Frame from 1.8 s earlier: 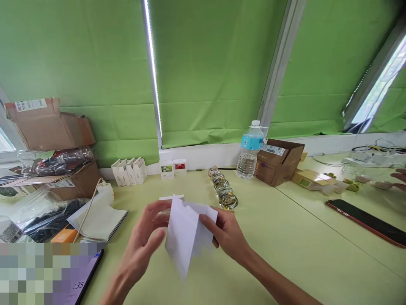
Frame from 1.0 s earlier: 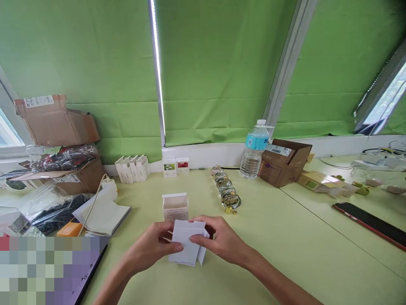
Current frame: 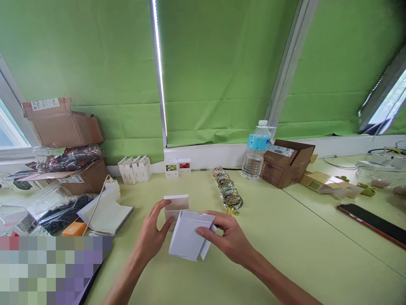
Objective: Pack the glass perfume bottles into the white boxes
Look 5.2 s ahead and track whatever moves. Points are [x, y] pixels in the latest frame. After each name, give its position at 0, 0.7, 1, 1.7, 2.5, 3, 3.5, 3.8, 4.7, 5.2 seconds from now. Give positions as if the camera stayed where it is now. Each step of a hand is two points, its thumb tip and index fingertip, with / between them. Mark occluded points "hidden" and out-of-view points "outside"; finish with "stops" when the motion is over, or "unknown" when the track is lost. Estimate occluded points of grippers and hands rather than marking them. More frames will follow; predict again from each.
white folded cardboard insert: [191, 235] [206, 207] [204, 210] [200, 215] [194, 220] hidden hidden hidden hidden hidden
white perfume box with yellow picture: [176, 208] [193, 237] [194, 238] [196, 238] [194, 231] [193, 223] [177, 203] stops
round glass perfume bottle: [234, 202] [234, 202] [234, 202] [234, 202] [234, 202] [234, 202] [233, 201] [235, 202] [205, 229] [200, 231]
gold perfume cap: [230, 211] [230, 211] [230, 211] [230, 211] [230, 211] [230, 211] [230, 211] [231, 211] [210, 250] [210, 250]
left hand: [171, 217]/[171, 203] [183, 233]/[183, 215] [183, 232]/[184, 216] [185, 236]/[188, 222] [184, 233]/[179, 207] [186, 235]/[188, 224] [173, 216]/[169, 206] [171, 215]/[168, 206] [198, 237]/[197, 221] [197, 237]/[196, 226]
right hand: [199, 229]/[197, 234] [216, 207]/[215, 211] [214, 212]/[213, 207] [209, 219]/[207, 199] [202, 228]/[196, 221] [246, 184]/[239, 179] [241, 207]/[236, 196] [242, 209]/[240, 202] [215, 238]/[211, 227] [238, 232]/[237, 228]

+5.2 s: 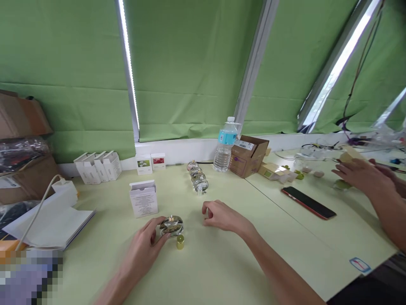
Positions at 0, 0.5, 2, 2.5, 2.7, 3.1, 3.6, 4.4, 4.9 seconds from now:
round glass perfume bottle: [171, 225] [171, 226] [164, 229] [166, 227] stops
right hand: [206, 221]/[205, 218] [179, 214]/[175, 210] [176, 229]/[170, 227] [174, 217]/[170, 223] [172, 214]/[170, 223] [171, 217]/[171, 225] [174, 219]/[171, 225] [171, 217]/[170, 214] [183, 244]/[182, 242]

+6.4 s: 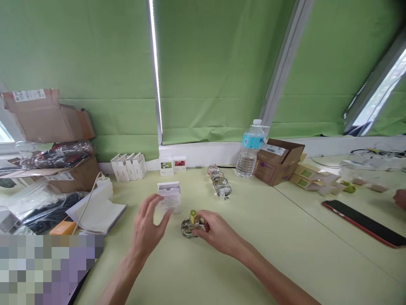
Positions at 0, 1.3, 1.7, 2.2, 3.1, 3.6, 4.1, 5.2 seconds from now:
white perfume box with yellow picture: [169, 197] [190, 216] [192, 219] [194, 221] [196, 221] [196, 221] [195, 218] [192, 219]
round glass perfume bottle: [192, 228] [196, 215] [195, 221] [195, 223] [192, 223] [191, 223] [190, 220] hidden
gold perfume cap: [193, 217] [214, 224] [208, 226] [207, 222] [200, 221] [197, 222] hidden hidden
left hand: [170, 211]/[165, 197] [182, 223]/[188, 219] [183, 227]/[186, 212] [183, 231]/[187, 216] [184, 230]/[190, 218] [183, 230]/[189, 218] [182, 228]/[186, 213] [183, 218]/[182, 210]
right hand: [193, 228]/[195, 226] [211, 222]/[203, 209] [209, 226]/[198, 213] [204, 232]/[196, 217] [202, 230]/[197, 229] [197, 235]/[192, 228] [201, 230]/[196, 219] [202, 224]/[194, 209]

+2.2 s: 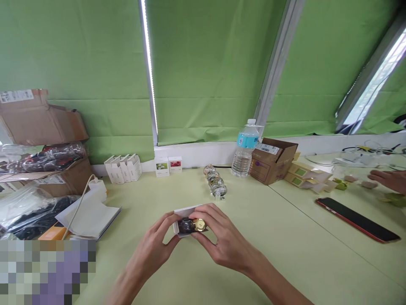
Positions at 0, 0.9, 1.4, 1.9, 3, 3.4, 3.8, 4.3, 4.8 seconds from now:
white perfume box with yellow picture: [187, 224] [189, 224] [189, 224] [187, 221] [184, 221] [183, 220] [183, 219] [182, 217] [174, 217]
gold perfume cap: [200, 225] [193, 223] [190, 224] hidden hidden hidden hidden hidden hidden
left hand: [177, 233]/[181, 218] [178, 233]/[183, 220] [177, 233]/[183, 220] [176, 230]/[180, 215] [176, 220]/[176, 212] [174, 226]/[181, 214] [175, 226]/[182, 213] [174, 218]/[173, 206] [182, 232]/[167, 205]
right hand: [197, 234]/[189, 219] [196, 232]/[190, 231] [190, 238]/[186, 230] [194, 233]/[189, 221] [195, 226]/[187, 211] [197, 222]/[187, 211] [194, 225]/[187, 210] [187, 236]/[195, 202] [177, 237]/[180, 217]

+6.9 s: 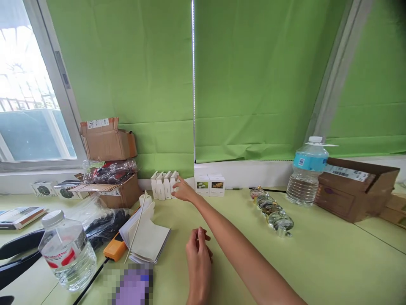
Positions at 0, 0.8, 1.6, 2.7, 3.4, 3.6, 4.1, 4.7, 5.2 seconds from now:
white perfume box with printed text: [175, 184] [206, 228] [237, 248] [246, 245] stops
white folded cardboard insert: hidden hidden hidden [149, 233] [171, 205] [219, 215] [260, 277] [287, 287] [280, 292]
right hand: [173, 191]/[173, 186] [209, 234]/[198, 231] outside outside outside outside/[253, 275] [302, 303]/[274, 275] [316, 276]/[284, 256] [295, 294]/[278, 276]

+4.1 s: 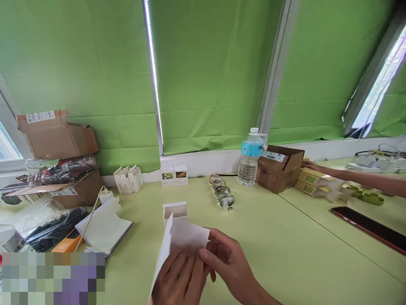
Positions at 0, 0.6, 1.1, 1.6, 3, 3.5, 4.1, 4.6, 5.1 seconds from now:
white perfume box with printed text: [176, 212] [176, 212] [176, 212] [176, 212] [203, 259] [205, 259] [206, 258] [195, 244] [186, 226]
white folded cardboard insert: [181, 241] [197, 245] [199, 250] [194, 265] [209, 226] [209, 230] [207, 232] [194, 231] hidden
left hand: [203, 263]/[205, 258] [189, 252]/[187, 225] [196, 256]/[197, 244] [165, 227]/[160, 218] [192, 258]/[186, 236] [192, 259]/[192, 242] [192, 257]/[190, 240] [186, 247]/[176, 224] [182, 240]/[180, 229]
right hand: [201, 253]/[194, 238] [215, 232]/[204, 223] [205, 249]/[201, 239] [201, 265]/[198, 254] [222, 223]/[216, 216] [225, 223]/[217, 214] [218, 226]/[211, 214] [206, 252]/[196, 236] [240, 202]/[236, 194]

